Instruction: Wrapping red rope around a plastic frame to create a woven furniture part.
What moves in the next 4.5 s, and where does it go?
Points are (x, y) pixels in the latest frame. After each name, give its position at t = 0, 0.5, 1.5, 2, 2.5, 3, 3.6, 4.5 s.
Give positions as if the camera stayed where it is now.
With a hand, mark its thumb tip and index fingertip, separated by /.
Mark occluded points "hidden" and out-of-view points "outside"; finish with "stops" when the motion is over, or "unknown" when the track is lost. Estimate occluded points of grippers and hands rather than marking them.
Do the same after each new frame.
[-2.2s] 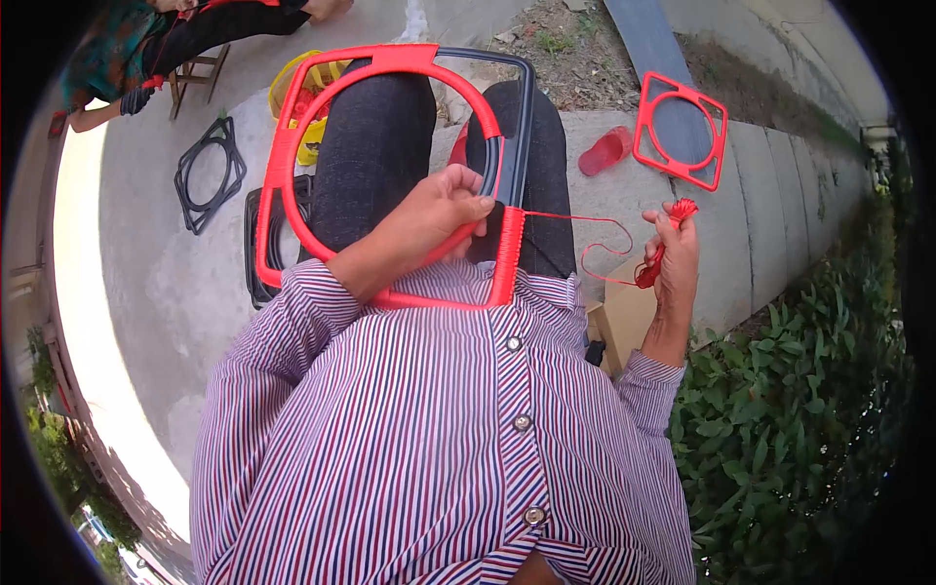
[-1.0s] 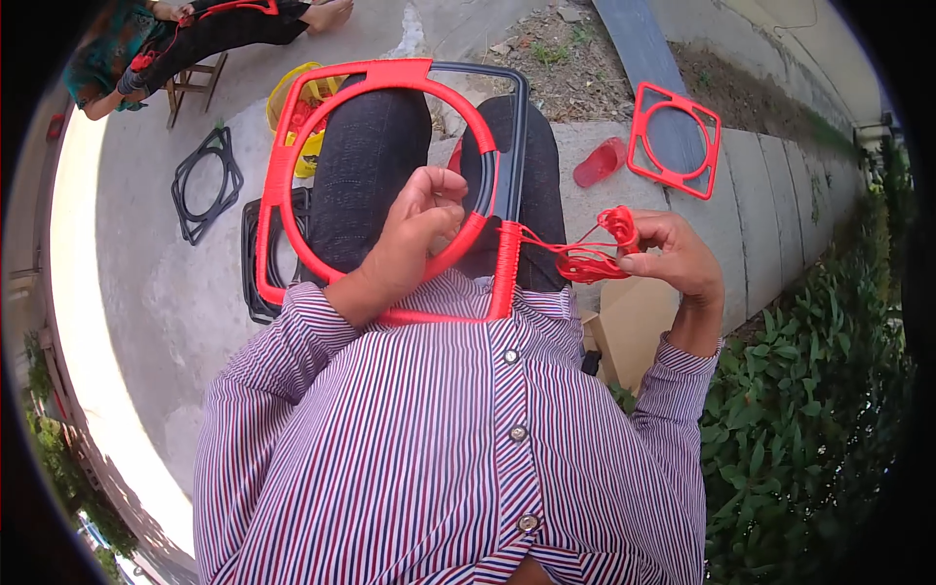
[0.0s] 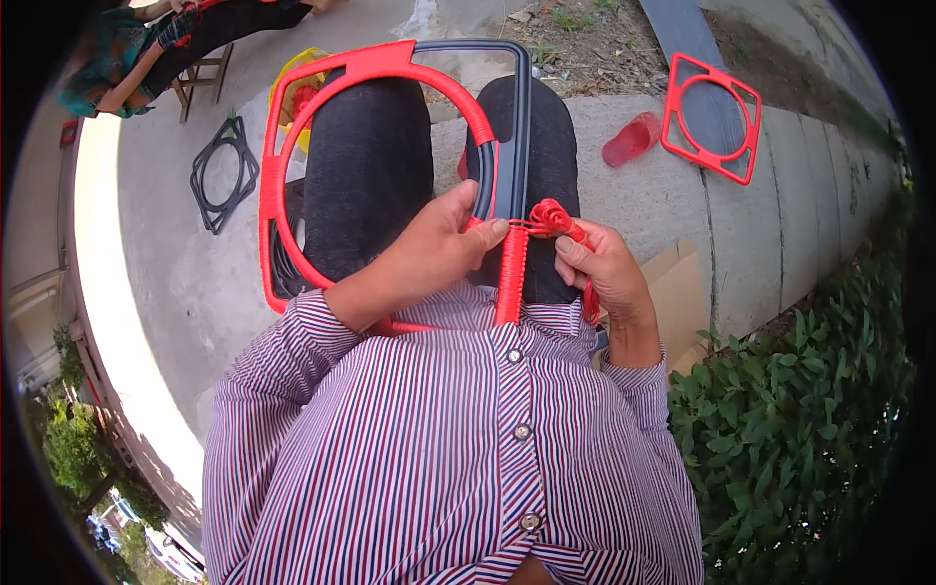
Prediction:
square plastic frame partly wrapped in red rope: (390, 180) (358, 184) (377, 183) stops
bundle of red rope: (570, 243) (637, 263) (457, 182) (559, 215) (611, 237) (618, 273) (541, 308) (532, 228)
left hand: (508, 223)/(505, 213) (469, 213)/(480, 202) (469, 217)/(482, 187) (466, 216)/(483, 200) (481, 225)/(486, 202) (480, 226)/(473, 218) (449, 172)/(478, 185) (434, 175)/(448, 183)
right hand: (565, 236)/(551, 238) (629, 246)/(633, 251) (513, 236)/(526, 211) (594, 239)/(603, 234) (627, 210)/(619, 185) (612, 251)/(617, 213) (540, 311)/(521, 273) (573, 253)/(573, 239)

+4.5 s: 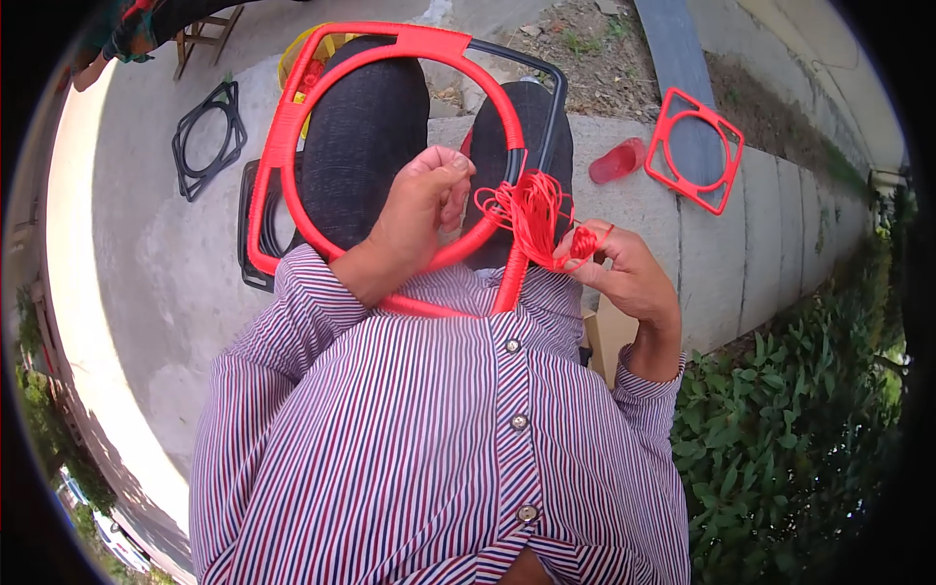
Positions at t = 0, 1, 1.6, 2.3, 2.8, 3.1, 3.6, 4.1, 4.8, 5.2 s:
square plastic frame partly wrapped in red rope: (404, 165) (406, 166) (394, 165) (392, 166) (402, 167) (398, 167) (400, 169) (384, 165) (395, 169) (395, 168)
bundle of red rope: (544, 224) (589, 267) (637, 240) (509, 161) (614, 274) (662, 253) (585, 243) (723, 304) (465, 180) (581, 254)
left hand: (461, 162)/(470, 172) (483, 205)/(487, 215) (483, 191)/(480, 199) (487, 216)/(494, 203) (485, 201)/(496, 181) (493, 207)/(496, 192) (486, 208)/(486, 205) (461, 166)/(479, 186) (448, 160)/(452, 177) (454, 160)/(467, 171)
right hand: (581, 250)/(579, 238) (559, 252)/(567, 275) (627, 218)/(624, 212) (507, 226)/(522, 209) (678, 296)/(668, 278) (709, 241)/(698, 225) (571, 231)/(576, 221) (750, 306)/(750, 294) (529, 195)/(555, 141) (613, 257)/(608, 242)

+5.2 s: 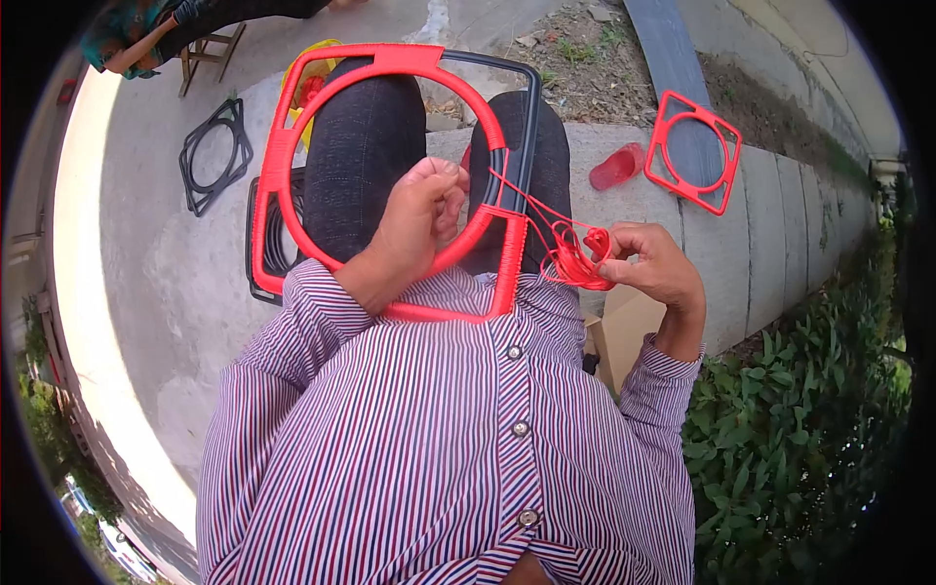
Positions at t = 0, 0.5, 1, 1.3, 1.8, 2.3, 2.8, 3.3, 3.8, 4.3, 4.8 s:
bundle of red rope: (579, 257) (633, 247) (594, 267) (599, 242) (511, 173) (573, 232) (561, 242) (712, 272) (514, 250) (488, 199) (690, 238)
left hand: (449, 169)/(463, 179) (480, 195)/(504, 188) (473, 199)/(475, 204) (471, 193)/(477, 200) (464, 200)/(469, 183) (473, 202)/(485, 193) (485, 215)/(488, 209) (470, 192)/(473, 191) (467, 182)/(483, 184) (461, 171)/(467, 186) (470, 185)/(488, 176)
right hand: (611, 259)/(606, 245) (643, 213)/(630, 207) (574, 254)/(577, 263) (590, 222)/(587, 228) (541, 181)/(557, 159) (604, 258)/(607, 254) (567, 224)/(564, 210) (727, 246)/(719, 234) (512, 266)/(510, 220) (495, 216)/(502, 168) (710, 201)/(691, 192)

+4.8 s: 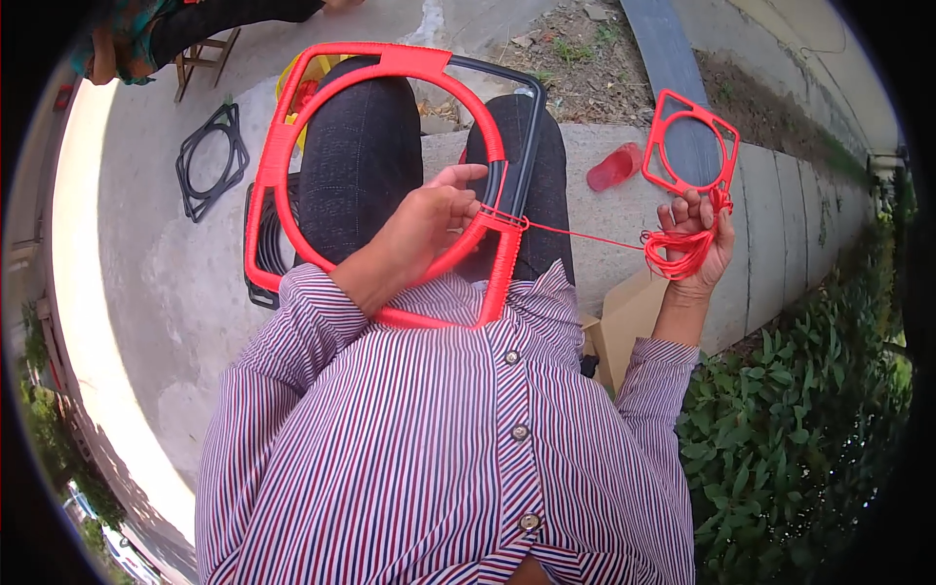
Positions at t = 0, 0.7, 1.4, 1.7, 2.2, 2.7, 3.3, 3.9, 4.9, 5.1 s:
bundle of red rope: (687, 241) (562, 234) (602, 262) (652, 269) (505, 180) (569, 229) (546, 250) (630, 289) (483, 191) (513, 206)
left hand: (466, 192)/(484, 182) (471, 213)/(489, 217) (474, 211)/(488, 207) (472, 211)/(491, 212) (475, 208)/(477, 184) (479, 223)/(491, 207) (491, 225)/(491, 198) (494, 221)/(482, 199) (476, 199)/(487, 196) (464, 193)/(479, 191)
right hand: (708, 204)/(689, 195) (538, 239)/(549, 259) (622, 230)/(598, 232) (685, 254)/(670, 244) (534, 179)/(549, 146) (596, 242)/(599, 240) (542, 222)/(538, 217) (662, 279)/(643, 251) (506, 211)/(507, 173) (542, 218)/(541, 202)

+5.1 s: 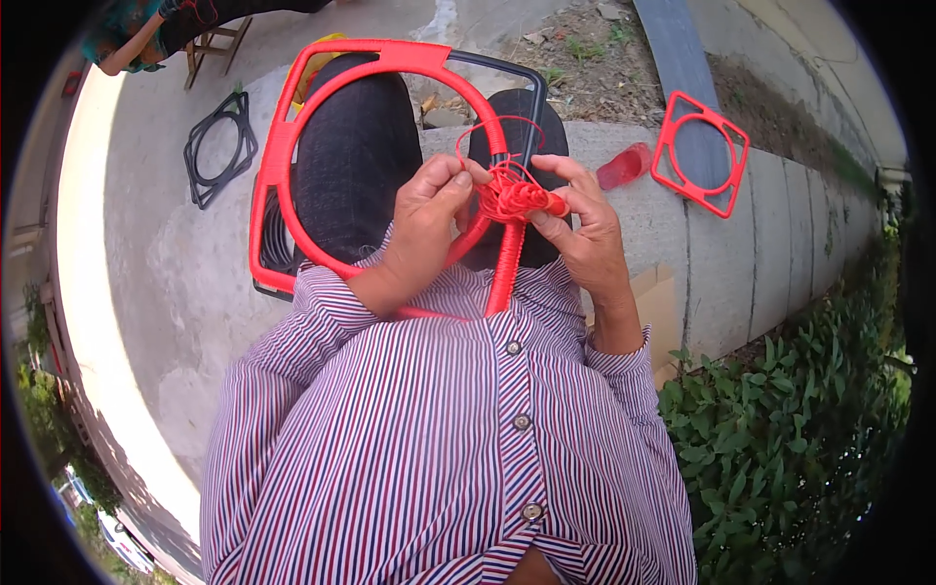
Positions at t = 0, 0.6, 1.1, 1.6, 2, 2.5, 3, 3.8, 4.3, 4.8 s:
bundle of red rope: (519, 199) (557, 229) (570, 260) (493, 186) (489, 146) (708, 293) (567, 235) (539, 238) (478, 177) (705, 251)
left hand: (471, 184)/(486, 183) (478, 196)/(503, 192) (476, 204)/(478, 207) (468, 165)/(478, 160) (480, 202)/(488, 186) (480, 200)/(493, 184) (487, 212)/(489, 213) (478, 197)/(490, 195) (464, 178)/(465, 195) (472, 189)/(487, 164)
right hand: (548, 212)/(547, 197) (555, 213)/(546, 217) (564, 250)/(557, 250) (520, 194)/(517, 168) (517, 221)/(528, 201) (719, 285)/(716, 266) (551, 217)/(558, 209) (518, 250)/(520, 206) (487, 203)/(496, 172) (737, 228)/(727, 220)

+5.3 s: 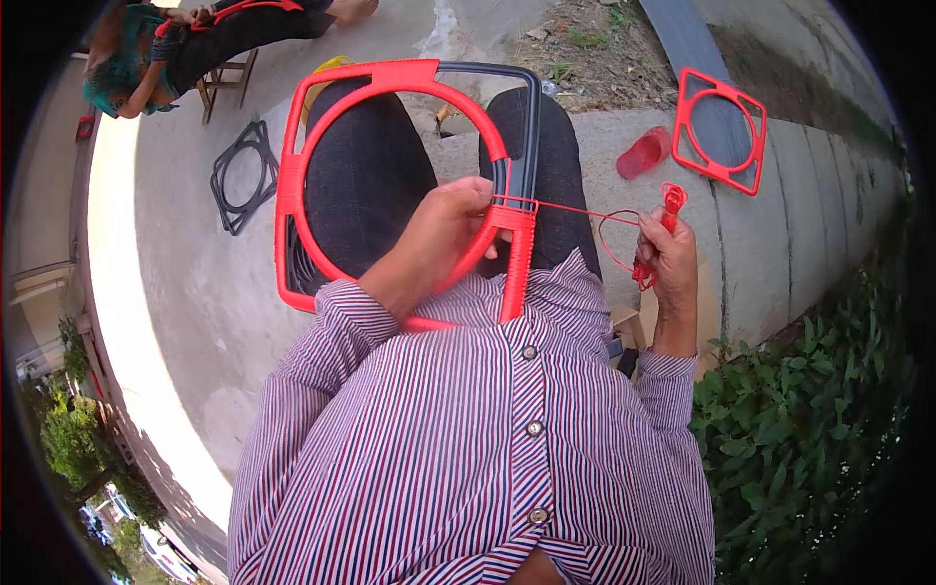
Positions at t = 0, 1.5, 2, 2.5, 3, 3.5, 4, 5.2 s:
bundle of red rope: (660, 237) (571, 203) (636, 226) (621, 228) (598, 263) (487, 179) (661, 209) (680, 261)
left hand: (486, 197)/(503, 192) (490, 200)/(498, 188) (499, 199)/(503, 193) (498, 204)/(494, 208) (477, 168)/(496, 183) (466, 173)/(476, 183) (475, 178)/(487, 172) (468, 197)/(487, 192)
right hand: (637, 217)/(642, 234) (600, 221)/(604, 219) (648, 201)/(639, 178) (618, 198)/(615, 179) (616, 260)/(605, 231) (533, 194)/(542, 132) (673, 201)/(663, 189) (704, 231)/(688, 223)

